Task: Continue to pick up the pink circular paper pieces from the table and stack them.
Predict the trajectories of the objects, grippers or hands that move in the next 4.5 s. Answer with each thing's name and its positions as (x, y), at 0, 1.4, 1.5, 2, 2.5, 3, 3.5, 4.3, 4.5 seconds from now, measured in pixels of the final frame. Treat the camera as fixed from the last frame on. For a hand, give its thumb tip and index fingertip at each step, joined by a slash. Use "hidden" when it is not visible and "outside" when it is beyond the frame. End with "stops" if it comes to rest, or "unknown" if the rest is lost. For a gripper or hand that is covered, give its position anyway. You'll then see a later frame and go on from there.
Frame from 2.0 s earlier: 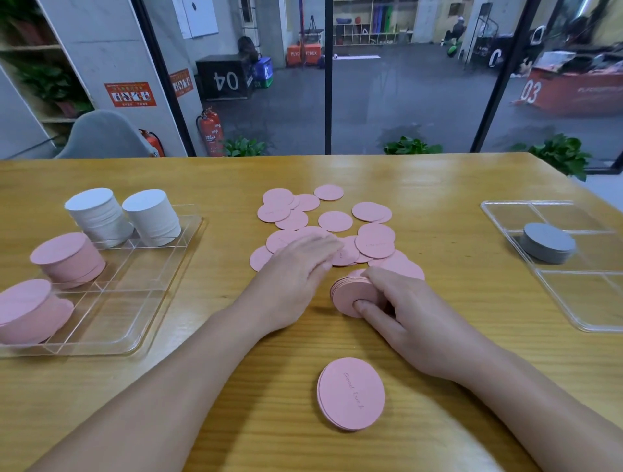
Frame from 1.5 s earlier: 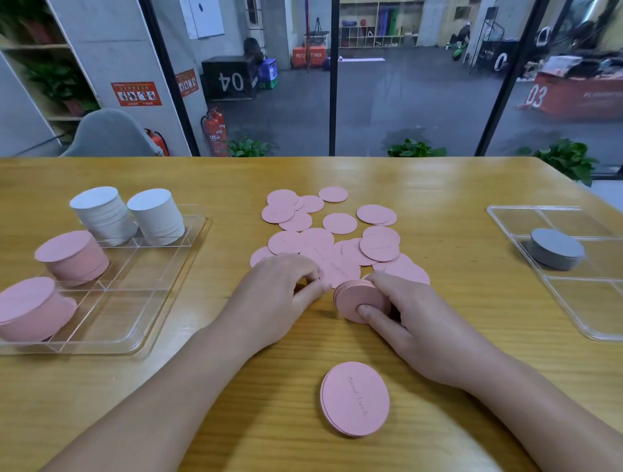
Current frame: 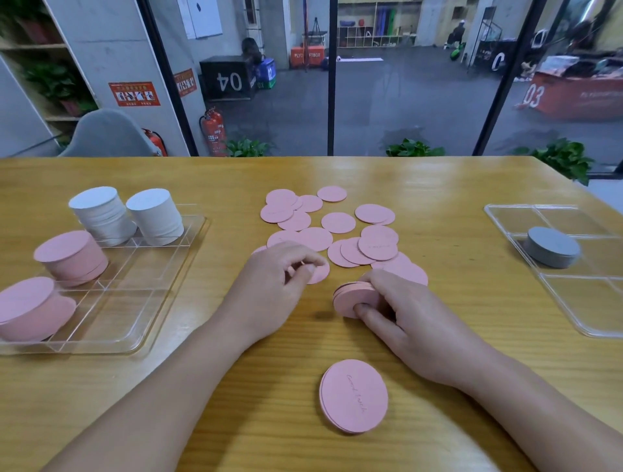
pink paper circle: (313, 271) (336, 291) (337, 291) hidden hidden hidden hidden hidden hidden
pink paper circle: (283, 240) (283, 240) (283, 240) (283, 240) (310, 271) (326, 283) (341, 296) hidden hidden
pink paper circle: (259, 251) (259, 251) (259, 251) (259, 251) (259, 251) (259, 251) (259, 251) (309, 282) (319, 281)
left hand: (305, 266)/(321, 269) (329, 284)/(335, 290) (326, 281)/(336, 287) (309, 266)/(323, 264) (312, 283)/(308, 274) (313, 283)/(326, 252) (327, 284)/(348, 291) (319, 292)/(313, 261) (302, 262)/(307, 266)
right hand: (361, 310)/(368, 311) (364, 306)/(363, 278) (363, 306)/(360, 282) (361, 307)/(360, 303) (361, 306)/(360, 305) (361, 308)/(367, 305) stops

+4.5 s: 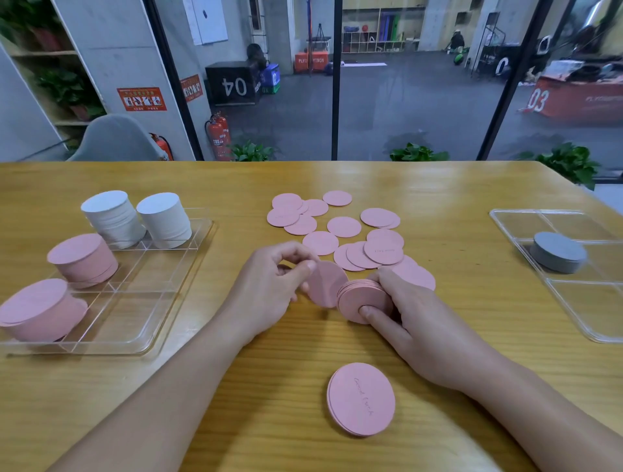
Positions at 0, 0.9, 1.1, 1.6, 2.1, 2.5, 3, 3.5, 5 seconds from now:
pink paper circle: (321, 243) (321, 243) (322, 243) (314, 276) (325, 264) (323, 280) hidden hidden hidden
pink paper circle: (301, 226) (301, 226) (301, 226) (301, 226) (301, 226) (301, 226) (301, 226) (307, 226) (330, 291)
pink paper circle: (315, 207) (315, 207) (315, 207) (315, 207) (315, 207) (315, 207) (315, 207) (322, 207) (323, 247)
left hand: (309, 266)/(314, 269) (323, 271)/(342, 269) (316, 264)/(326, 242) (321, 285)/(311, 259) (306, 253)/(306, 262) (312, 271)/(317, 263) (340, 263)/(349, 273) (322, 214)/(316, 201) (321, 278)/(322, 280)

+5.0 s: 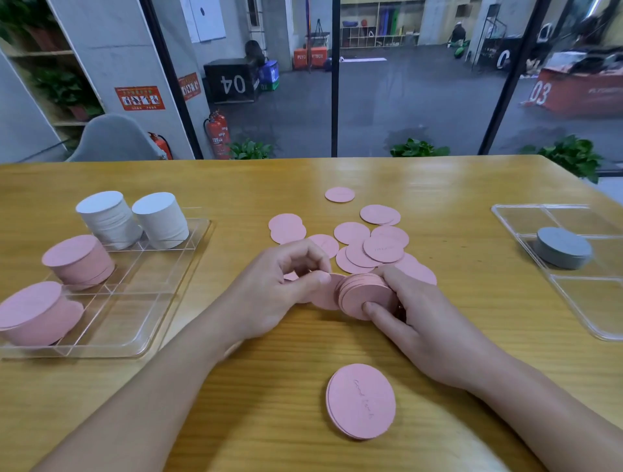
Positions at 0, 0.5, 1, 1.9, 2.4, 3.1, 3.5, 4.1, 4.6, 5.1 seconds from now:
stack of pink paper circles: (366, 296) (355, 297) (363, 300) (362, 392) stops
pink paper circle: (280, 215) (280, 215) (303, 287) (319, 289) (328, 280) (317, 275) (330, 275) hidden hidden hidden
pink paper circle: hidden hidden hidden (294, 255) hidden hidden hidden (299, 254) (305, 278) (341, 277)
small stack of pink paper circles: hidden hidden hidden (386, 294) (377, 278) (376, 284) (345, 274) (345, 289) (348, 286) (347, 281)
left hand: (319, 278)/(320, 279) (341, 307)/(342, 295) (303, 274)/(308, 274) (324, 302)/(319, 285) (345, 296)/(329, 264) (310, 262)/(312, 262) (317, 260)/(324, 267) (306, 263)/(299, 253) (301, 264)/(306, 257) (322, 263)/(336, 270)
right hand: (369, 308)/(374, 306) (357, 315)/(360, 300) (384, 291)/(386, 293) (393, 323)/(395, 318) (373, 294)/(387, 268) (378, 266)/(384, 285) (342, 280)/(341, 258) (346, 297)/(364, 299) (350, 296)/(365, 298) (346, 291)/(349, 292)

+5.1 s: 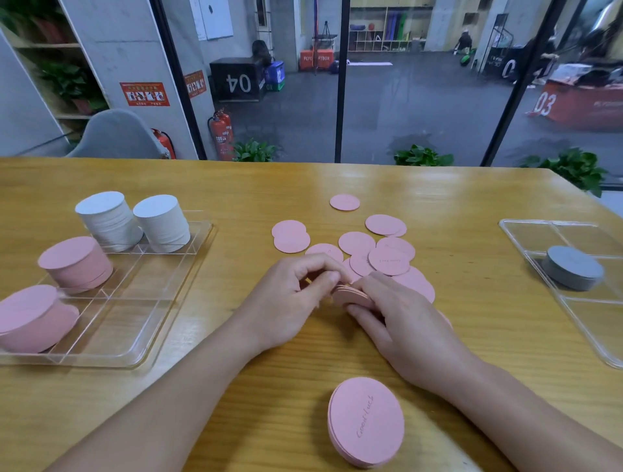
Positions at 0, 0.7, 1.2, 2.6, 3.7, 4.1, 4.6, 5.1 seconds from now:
pink paper circle: (324, 252) (316, 287) (321, 291) hidden hidden hidden hidden hidden
pink paper circle: (291, 240) (291, 240) (291, 240) (309, 278) (321, 290) hidden hidden hidden
pink paper circle: (288, 228) (288, 228) (288, 228) (321, 266) (325, 264) (323, 270) (310, 273) (317, 271)
left hand: (327, 276)/(341, 285) (324, 294)/(315, 285) (315, 278)/(313, 271) (317, 286)/(311, 243) (306, 272)/(311, 275) (316, 270)/(327, 273) (316, 285)/(305, 259) (298, 263)/(298, 267)
right hand: (351, 307)/(354, 308) (354, 309)/(359, 303) (356, 307)/(365, 301) (356, 305)/(367, 303) (360, 307)/(374, 309) (351, 311)/(365, 314) stops

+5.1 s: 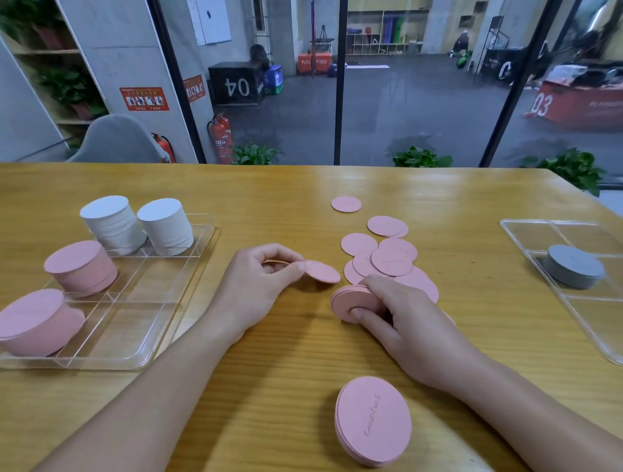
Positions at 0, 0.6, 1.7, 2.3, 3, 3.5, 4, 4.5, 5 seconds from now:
pink paper circle: (321, 272) (323, 276) (347, 296) hidden hidden hidden hidden hidden hidden
small stack of pink paper circles: (354, 303) (355, 303) (350, 301) (378, 396) (378, 411) stops
thin stack of pink paper circles: hidden hidden hidden (435, 336) (437, 332) (416, 310) (432, 299) (436, 294) (421, 303)
pink paper circle: hidden hidden hidden (393, 331) (404, 329) (401, 313) (395, 289) (409, 296) hidden
left hand: (301, 265)/(302, 268) (333, 284)/(317, 258) (335, 302)/(333, 312) (333, 295)/(340, 292) (385, 303)/(380, 296) (383, 320)/(387, 296) (358, 281)/(363, 281) (375, 292)/(383, 276) (402, 262)/(400, 258)
right hand: (359, 312)/(371, 313) (360, 310)/(370, 313) (361, 299)/(358, 291) (399, 382)/(401, 385) (424, 342)/(440, 319) (411, 318)/(424, 293) (433, 301)/(444, 299) (429, 296)/(441, 298) (414, 312)/(440, 319)

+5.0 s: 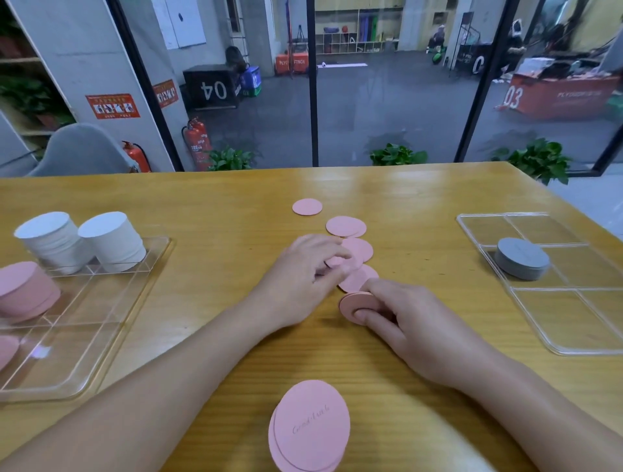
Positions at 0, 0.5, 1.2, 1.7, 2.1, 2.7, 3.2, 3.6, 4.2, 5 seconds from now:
pink paper circle with writing: (340, 260) (323, 274) (319, 284) hidden hidden hidden hidden hidden hidden hidden
pink paper circle: (358, 278) (331, 297) (328, 297) (328, 297) (326, 292) (310, 284) (339, 307) hidden hidden hidden
pink paper circle: hidden hidden hidden hidden hidden hidden hidden (302, 268) (299, 266) (324, 300)
left hand: (349, 265)/(351, 261) (324, 286)/(332, 257) (301, 274)/(301, 272) (317, 287)/(324, 276) (336, 306)/(327, 278) (298, 279)/(298, 269) (319, 301)/(332, 294) (286, 263)/(288, 254) (306, 276)/(290, 255) (311, 293)/(306, 295)
right hand: (360, 316)/(385, 321) (361, 317)/(376, 323) (362, 311)/(369, 313) (355, 321)/(365, 318) (356, 322)/(366, 320) (359, 320)/(367, 320) (354, 322)/(357, 313) (354, 321)/(363, 322) (353, 322)/(362, 323) (357, 316)/(361, 304)

